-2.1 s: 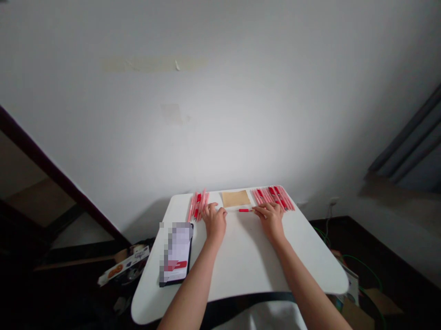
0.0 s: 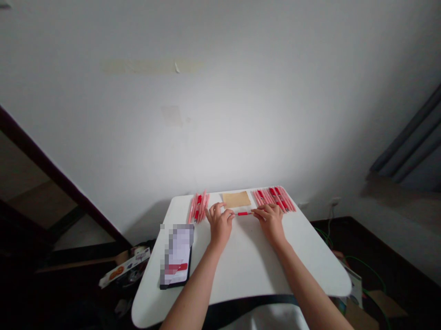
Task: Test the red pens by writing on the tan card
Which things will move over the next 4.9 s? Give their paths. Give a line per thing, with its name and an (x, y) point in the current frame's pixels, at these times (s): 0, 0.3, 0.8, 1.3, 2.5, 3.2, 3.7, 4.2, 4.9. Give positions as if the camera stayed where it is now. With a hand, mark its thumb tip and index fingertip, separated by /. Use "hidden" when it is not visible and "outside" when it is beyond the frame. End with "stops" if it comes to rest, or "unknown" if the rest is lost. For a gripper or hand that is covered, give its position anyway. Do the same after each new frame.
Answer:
left hand: (233, 215)/(234, 215) (233, 216)/(234, 215) (233, 217)/(235, 216) (233, 216)/(233, 211) (233, 217)/(234, 216) (233, 217)/(234, 214) (223, 215)/(223, 210) (221, 216)/(222, 213) (225, 212)/(224, 213)

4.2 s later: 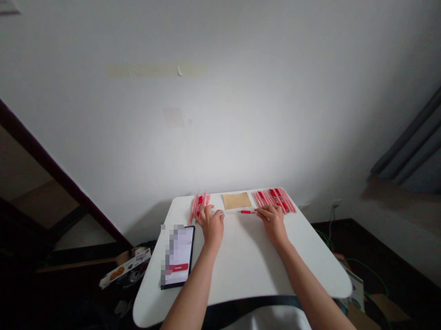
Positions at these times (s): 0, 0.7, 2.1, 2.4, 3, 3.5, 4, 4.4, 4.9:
left hand: (222, 217)/(223, 214) (225, 213)/(225, 214) (229, 214)/(228, 216) stops
right hand: (258, 212)/(254, 210) (256, 214)/(252, 212) (252, 216)/(248, 213) stops

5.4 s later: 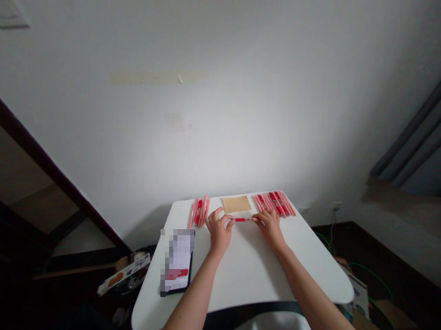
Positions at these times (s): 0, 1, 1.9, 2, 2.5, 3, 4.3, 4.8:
red pen: (250, 219) (249, 219) (249, 219) (250, 220) (252, 217) (256, 216) (270, 220) (270, 219)
left hand: (232, 220)/(233, 220) (231, 219)/(231, 221) (231, 220)/(232, 220) (231, 220)/(232, 220) (234, 223)/(235, 221) (242, 228)/(242, 226) (245, 235)/(245, 223) unknown
right hand: (253, 218)/(252, 219) (250, 220)/(250, 215) (251, 221)/(251, 219) (251, 221)/(251, 219) (256, 216)/(258, 213) (262, 212)/(260, 210) (281, 209)/(279, 218) (285, 207)/(278, 216)

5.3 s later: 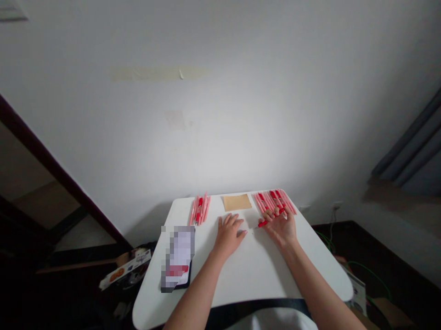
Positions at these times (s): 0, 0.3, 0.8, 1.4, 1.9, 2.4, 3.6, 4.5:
red pen: (271, 217) (271, 216) (271, 216) (270, 217) (268, 212) (263, 210) (254, 209) (251, 210)
tan card: (236, 202) (236, 202) (236, 202) (236, 202) (239, 207) (241, 217) (243, 221) (243, 221)
left hand: (245, 233)/(245, 222) (245, 232)/(245, 222) (245, 232)/(244, 222) (242, 228)/(241, 219) (237, 223)/(234, 213) (231, 225)/(233, 223) (238, 228)/(236, 221) (237, 229)/(234, 221)
right hand: (283, 207)/(280, 215) (282, 206)/(279, 214) (283, 205)/(279, 214) (283, 205)/(277, 212) (272, 207)/(271, 207) (264, 209)/(261, 208) (246, 211)/(245, 210) (246, 214)/(244, 214)

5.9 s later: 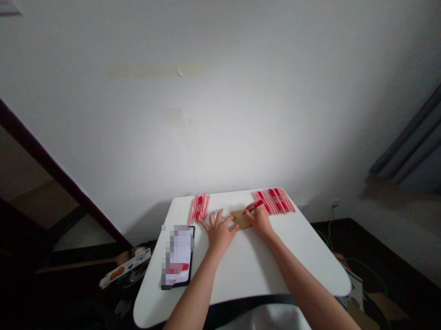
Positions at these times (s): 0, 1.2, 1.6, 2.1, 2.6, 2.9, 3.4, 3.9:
red pen: (254, 207) (260, 209) (266, 212) (266, 211) (260, 207) (263, 205) (275, 199) (274, 199)
tan card: (243, 219) (243, 218) (243, 217) (243, 218) (243, 217) (243, 213) (240, 205) (238, 202)
left hand: (237, 227)/(233, 219) (237, 226)/(234, 218) (237, 226)/(234, 218) (237, 226)/(234, 218) (236, 225)/(234, 217) (235, 222)/(232, 215) (232, 213)/(231, 206) (231, 209)/(230, 205)
right hand: (247, 211)/(245, 212) (267, 200)/(263, 198) (280, 200)/(271, 215) (279, 200)/(267, 215) (261, 204)/(258, 204) (262, 207)/(260, 204) (276, 201)/(271, 197) (275, 201)/(270, 202)

